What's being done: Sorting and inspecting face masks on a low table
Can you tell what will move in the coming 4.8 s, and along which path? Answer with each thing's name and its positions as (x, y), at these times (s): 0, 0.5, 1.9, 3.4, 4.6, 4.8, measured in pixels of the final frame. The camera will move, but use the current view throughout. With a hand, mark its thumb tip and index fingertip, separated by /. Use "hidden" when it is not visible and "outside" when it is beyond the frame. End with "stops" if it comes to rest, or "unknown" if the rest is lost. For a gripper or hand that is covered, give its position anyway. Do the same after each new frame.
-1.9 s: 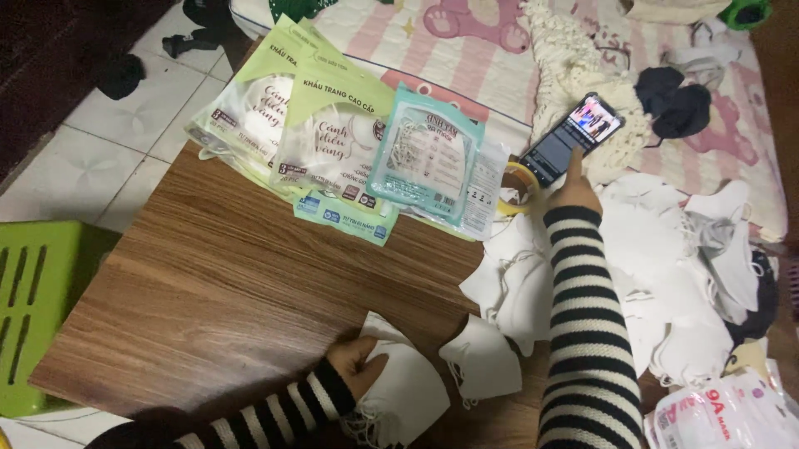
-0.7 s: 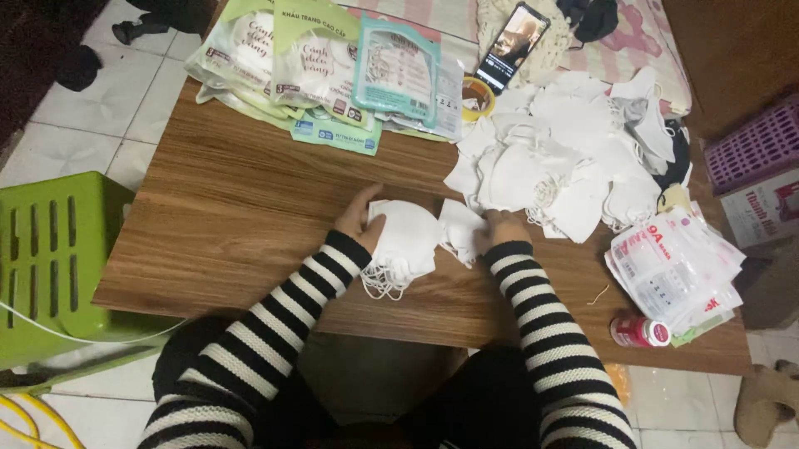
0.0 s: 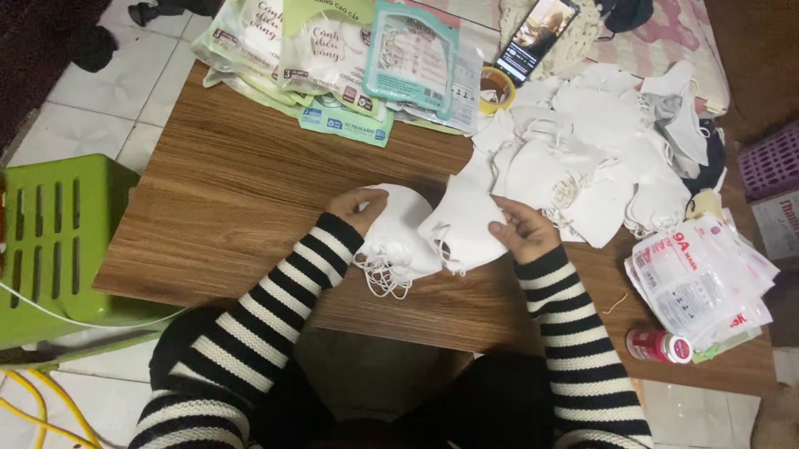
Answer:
white face mask: (464, 224) (421, 243) (417, 241) hidden hidden hidden
left hand: (382, 202)/(384, 195) (401, 214)/(396, 208) (398, 210)/(398, 207) (399, 218)/(392, 214) (392, 204)/(394, 203) (392, 203)/(390, 202)
right hand: (491, 224)/(496, 196) (445, 242)/(446, 230) (442, 233)/(442, 231) (486, 216)/(490, 206) (462, 215)/(472, 204) (473, 231)/(490, 203)

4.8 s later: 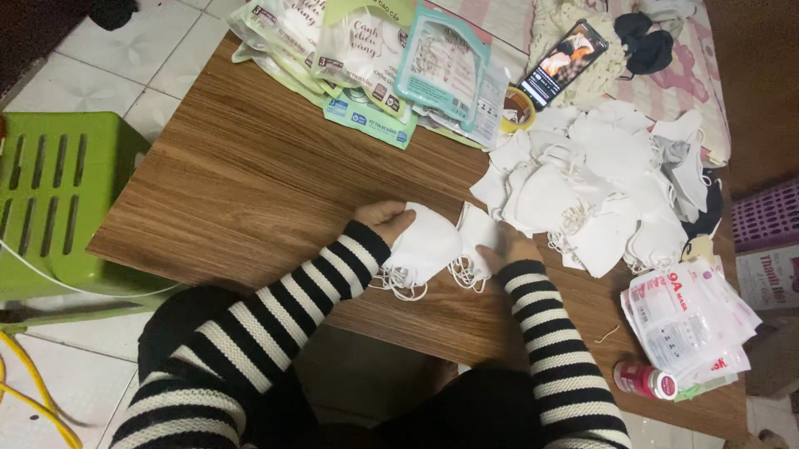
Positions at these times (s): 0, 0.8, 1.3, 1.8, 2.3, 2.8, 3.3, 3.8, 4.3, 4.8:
white face mask: (476, 241) (481, 247) (438, 260) hidden hidden hidden hidden hidden hidden hidden
white face mask: hidden hidden hidden (476, 238) (476, 238) (476, 240) (486, 235) (432, 249) (434, 246) hidden
left hand: (410, 212)/(406, 210) (405, 208)/(400, 206) (423, 224)/(419, 219) (405, 204)/(402, 202) (400, 199)/(399, 198) (401, 201)/(398, 199) (402, 200)/(398, 198) (419, 214)/(417, 211) (422, 213)/(421, 212) (419, 236)/(432, 229)
right hand: (480, 249)/(500, 224) (505, 229)/(511, 224) (451, 246)/(459, 240) (481, 238)/(500, 225) (483, 246)/(503, 224) (486, 246)/(503, 219) (515, 222)/(519, 218) (455, 233)/(460, 231) (436, 239)/(452, 216) (482, 231)/(488, 225)

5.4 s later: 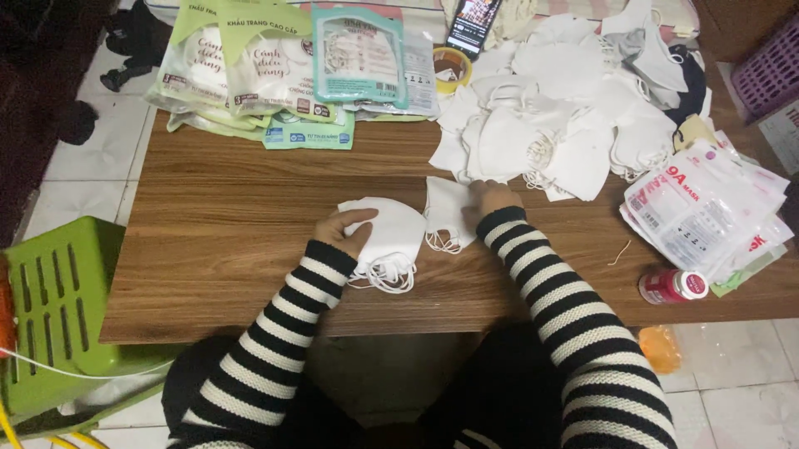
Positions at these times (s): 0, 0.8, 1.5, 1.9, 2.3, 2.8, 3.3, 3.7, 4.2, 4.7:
white face mask: (448, 212) (402, 235) hidden hidden hidden hidden hidden hidden hidden hidden
white face mask: hidden (444, 199) (453, 212) (441, 213) (400, 234) hidden hidden hidden hidden hidden
white face mask: hidden hidden hidden hidden (430, 197) (430, 197) (443, 212) (453, 209) (404, 246) (390, 253)
left hand: (369, 227)/(375, 215) (364, 215)/(369, 214) (361, 213)/(365, 213) (356, 211)/(353, 211) (362, 211)/(358, 210) (355, 213)/(354, 211) (356, 214)/(357, 215) (355, 215)/(354, 213) (364, 219)/(367, 219) (371, 223)/(373, 226)
right hand: (467, 210)/(475, 189) (427, 210)/(430, 204) (467, 204)/(474, 191) (448, 203)/(454, 196) (415, 224)/(420, 220) (437, 206)/(436, 203) (456, 218)/(467, 202) (468, 205)/(474, 178) (420, 251)/(424, 234) (404, 261)/(415, 245)

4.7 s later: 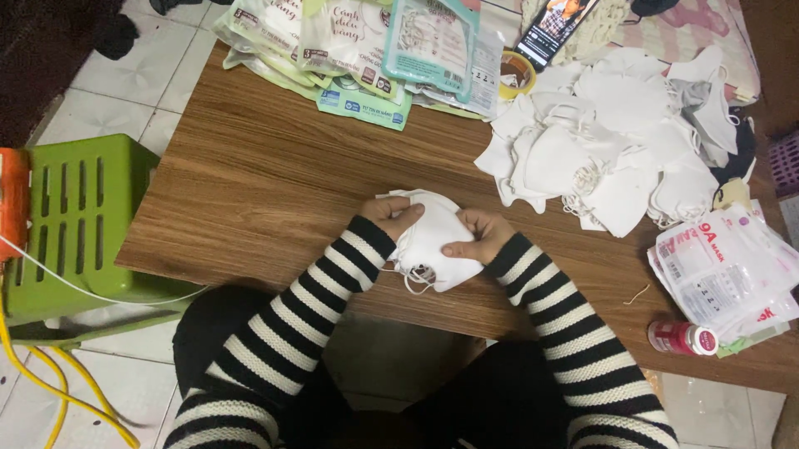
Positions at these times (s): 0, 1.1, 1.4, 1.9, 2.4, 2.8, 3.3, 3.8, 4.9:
stack of white face masks: (431, 238) (433, 235) (402, 182) (381, 163) (408, 209) (439, 246) (434, 229) (451, 234) (430, 212)
small bunch of white face masks: hidden hidden (412, 243) (411, 251) (495, 232) (500, 219) (514, 212) hidden (536, 218)
left hand: (418, 207)/(416, 210) (422, 208)/(419, 211) (368, 163)/(365, 167) (339, 133)/(342, 135) (374, 171)/(370, 178) (413, 217)/(409, 225) (425, 199)/(415, 191) (464, 183)/(449, 179) (411, 187)/(426, 176)
right hand: (442, 252)/(454, 238) (454, 217)/(457, 222) (446, 205)/(457, 196) (423, 235)/(436, 220) (512, 239)/(528, 215) (524, 219)/(527, 200) (551, 190)/(554, 184) (492, 209)/(499, 204) (469, 184)/(468, 194)

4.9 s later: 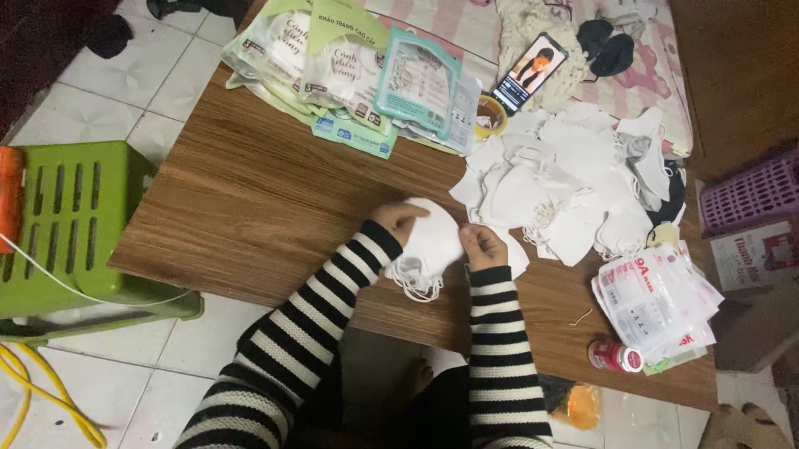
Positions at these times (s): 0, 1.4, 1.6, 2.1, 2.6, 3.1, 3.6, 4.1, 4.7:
stack of white face masks: (427, 244) (429, 229) (425, 231) (415, 209) (399, 195) (426, 229) (431, 234) (419, 205) (418, 204)
white face mask: hidden hidden hidden (430, 244) (460, 223) (435, 236) (435, 236) hidden hidden
left hand: (411, 220)/(426, 212) (419, 202)/(416, 196) (415, 204)/(416, 200) (399, 190)/(400, 188) (389, 181)/(389, 178) (412, 201)/(416, 198) (418, 205)/(419, 206) (401, 185)/(402, 181) (402, 187)/(402, 181)
right hand: (464, 224)/(462, 231) (455, 232)/(462, 230) (446, 233)/(453, 231) (427, 254)/(447, 223) (477, 228)/(484, 225) (459, 229)/(464, 229) (455, 228)/(460, 229) (427, 255)/(447, 224) (427, 256)/(446, 223)

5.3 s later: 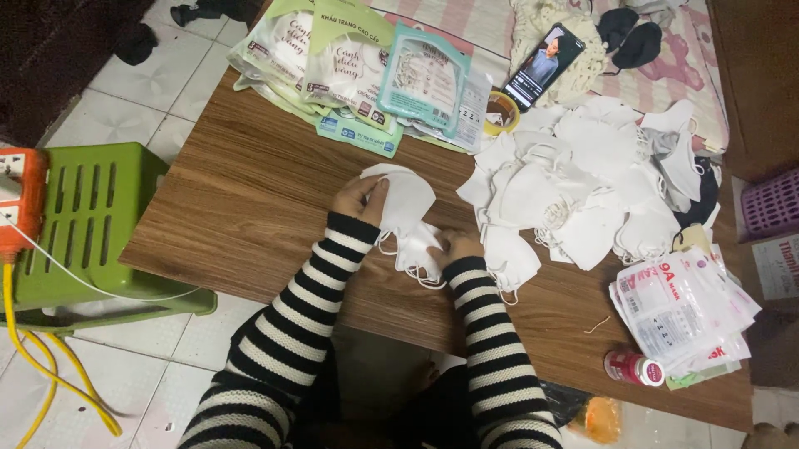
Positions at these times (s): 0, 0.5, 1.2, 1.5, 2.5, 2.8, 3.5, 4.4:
stack of white face masks: (402, 198) (397, 196) (413, 231) (418, 235) (410, 216) (391, 192) (392, 192) (418, 239)
white face mask: (419, 247) (446, 239) (420, 236) (422, 237) hidden hidden hidden hidden
left hand: (383, 180)/(387, 177) (380, 180)/(383, 176) (405, 204)/(407, 206) (406, 206)/(408, 209) (389, 189)/(388, 185) (367, 174)/(368, 172) (370, 177)/(371, 174) (409, 206)/(409, 204)
right hand: (428, 250)/(440, 243) (450, 241)/(466, 217) (422, 248)/(439, 216) (439, 230)/(446, 226) (438, 231)/(447, 230) (429, 246)/(443, 229) (434, 251)/(444, 241) (433, 234)/(441, 241)

